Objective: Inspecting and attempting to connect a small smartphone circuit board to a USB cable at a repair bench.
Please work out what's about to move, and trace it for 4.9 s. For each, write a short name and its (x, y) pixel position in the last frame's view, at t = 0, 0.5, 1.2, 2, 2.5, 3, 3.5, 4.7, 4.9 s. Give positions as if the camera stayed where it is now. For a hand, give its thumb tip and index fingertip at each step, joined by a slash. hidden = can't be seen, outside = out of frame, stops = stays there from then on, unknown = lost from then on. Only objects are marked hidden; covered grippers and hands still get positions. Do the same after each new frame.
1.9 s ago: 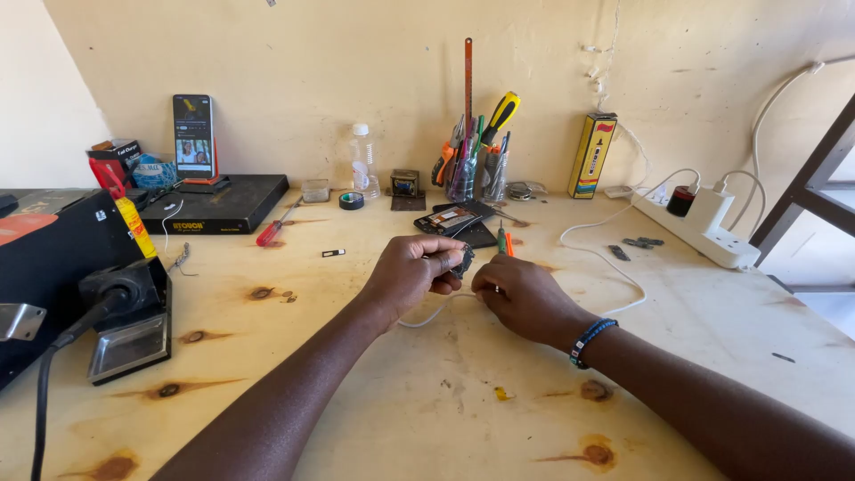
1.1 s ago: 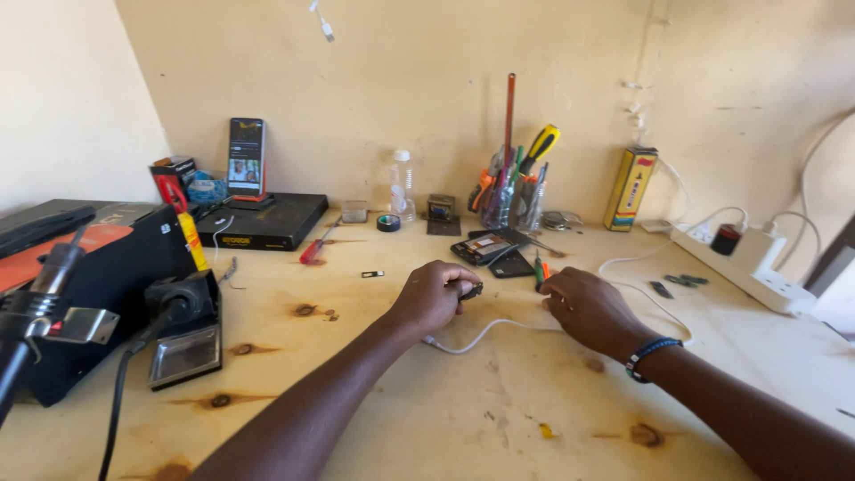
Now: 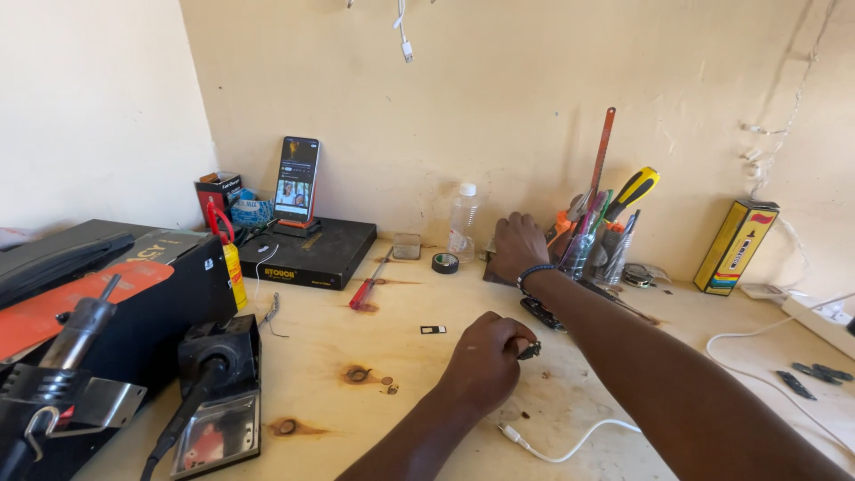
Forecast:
small blue circuit board: (529, 351) (494, 308) (562, 335) (574, 357) (573, 357) (575, 357) (543, 331) (558, 338) (560, 340)
small metal transformer block: (528, 271) (562, 307) (591, 382) stops
left hand: (516, 341)/(534, 342) (481, 306)/(492, 300) (558, 335)/(562, 326) (561, 368)/(575, 342) (561, 369)/(572, 332) (563, 365)/(579, 328) (536, 339)/(538, 304) (548, 350)/(554, 317) (551, 352)/(555, 318)
right hand: (499, 256)/(505, 240) (524, 299)/(560, 268) (655, 347)/(652, 354) (672, 402)/(663, 395) (675, 401)/(668, 397) (682, 401)/(672, 395) (635, 398)/(615, 371) (832, 362)/(787, 355) (826, 374)/(771, 359)

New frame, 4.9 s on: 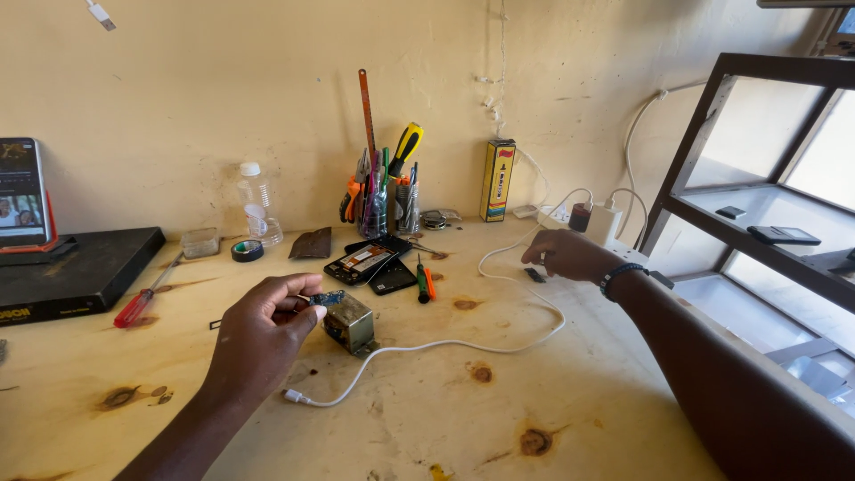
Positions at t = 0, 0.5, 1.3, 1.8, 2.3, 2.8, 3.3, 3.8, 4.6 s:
small dark circuit board: (534, 275) (528, 278) (513, 265) (429, 255) (374, 305) stops
left hand: (317, 311)/(320, 278) (317, 312)/(320, 279) (320, 315)/(322, 283) (325, 313)/(325, 282) (329, 312)/(327, 277) (334, 315)/(332, 280) stops
right hand: (555, 265)/(525, 265) (540, 276)/(524, 274) (522, 260)/(522, 265) (444, 257)/(443, 257) (389, 313)/(388, 310) stops

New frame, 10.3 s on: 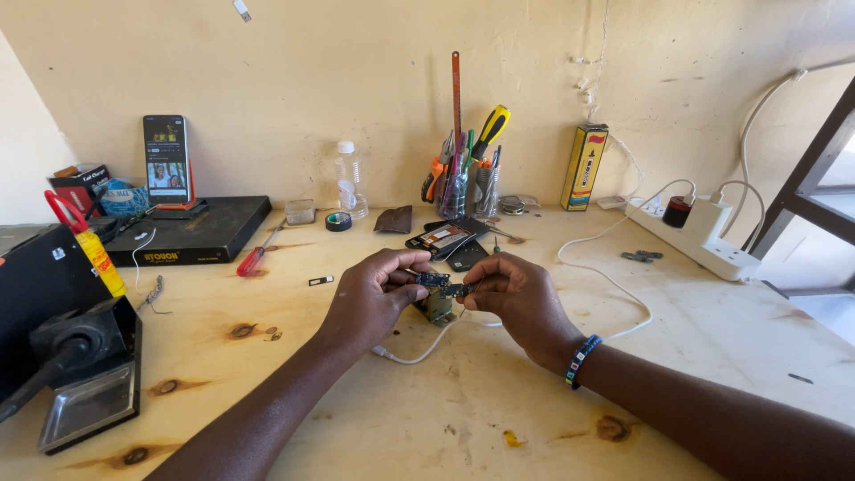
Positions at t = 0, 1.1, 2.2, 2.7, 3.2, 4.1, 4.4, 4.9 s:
small blue circuit board: (433, 279) (447, 280) (400, 239) (401, 248) (440, 273) stops
small dark circuit board: (456, 290) (458, 283) (427, 280) (427, 280) (455, 275) stops
left hand: (423, 291)/(428, 255) (445, 301)/(452, 268) (389, 251)/(391, 230) (389, 258)/(396, 242) (440, 288)/(447, 258) (437, 282)/(440, 262) stops
right hand: (461, 302)/(467, 279) (468, 294)/(469, 274) (446, 349)/(406, 326) (480, 300)/(449, 289) (463, 286)/(461, 265) stops

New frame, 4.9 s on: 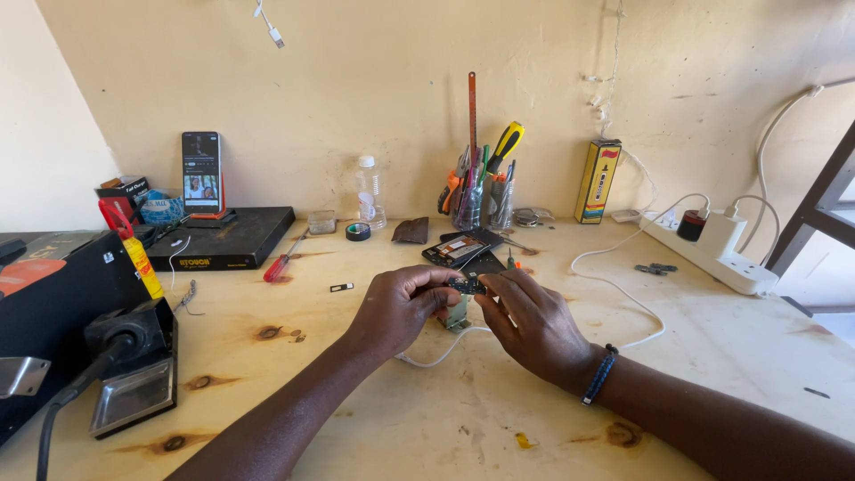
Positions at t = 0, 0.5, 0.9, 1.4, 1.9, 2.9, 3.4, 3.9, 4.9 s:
small blue circuit board: (460, 283) (458, 285) (458, 284) (459, 284) (459, 284) (456, 280) (441, 280) (447, 283) (453, 270)
left hand: (454, 293)/(457, 275) (452, 294)/(457, 275) (451, 293)/(458, 274) (450, 294)/(458, 274) (450, 292)/(458, 273) (446, 286)/(451, 266) (440, 286)/(432, 271) (434, 289)/(434, 278) (442, 280)/(443, 265)
right hand: (485, 294)/(480, 277) (483, 297)/(478, 278) (482, 296)/(479, 278) (482, 297)/(479, 279) (483, 297)/(478, 280) (485, 291)/(483, 272) (496, 283)/(496, 268) stops

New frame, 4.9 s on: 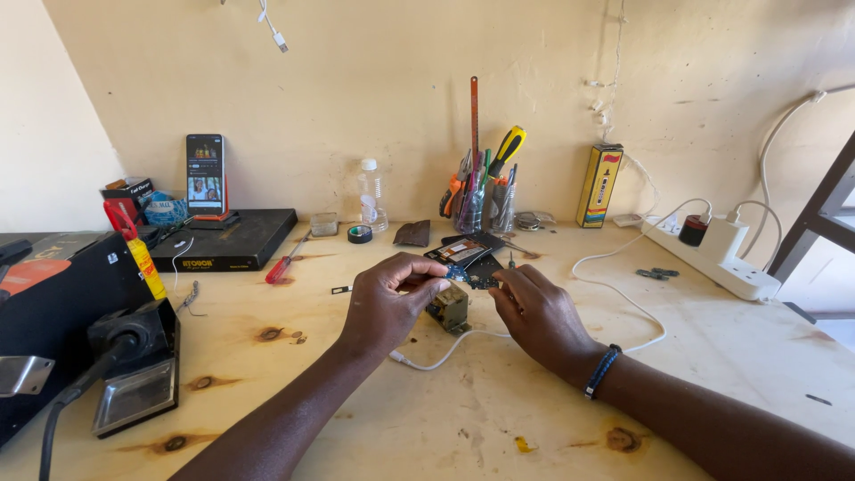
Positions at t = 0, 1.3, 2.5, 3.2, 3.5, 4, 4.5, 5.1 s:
small blue circuit board: (454, 273) (457, 276) (457, 274) (457, 273) (456, 272) (456, 272) (442, 272) (420, 267)
small dark circuit board: (484, 282) (483, 283) (482, 283) (482, 284) (483, 284) (483, 284) (484, 313) hidden
left hand: (442, 282)/(444, 267) (443, 285)/(445, 271) (444, 285)/(444, 271) (444, 284)/(444, 270) (444, 285)/(444, 270) (445, 285)/(443, 270) (432, 277)/(432, 264) (413, 271)/(415, 259)
right hand: (496, 287)/(495, 273) (495, 287)/(494, 273) (493, 288)/(493, 273) (495, 289)/(494, 274) (494, 289)/(493, 274) (495, 289)/(493, 275) (509, 294)/(498, 286) (477, 336)/(475, 328)

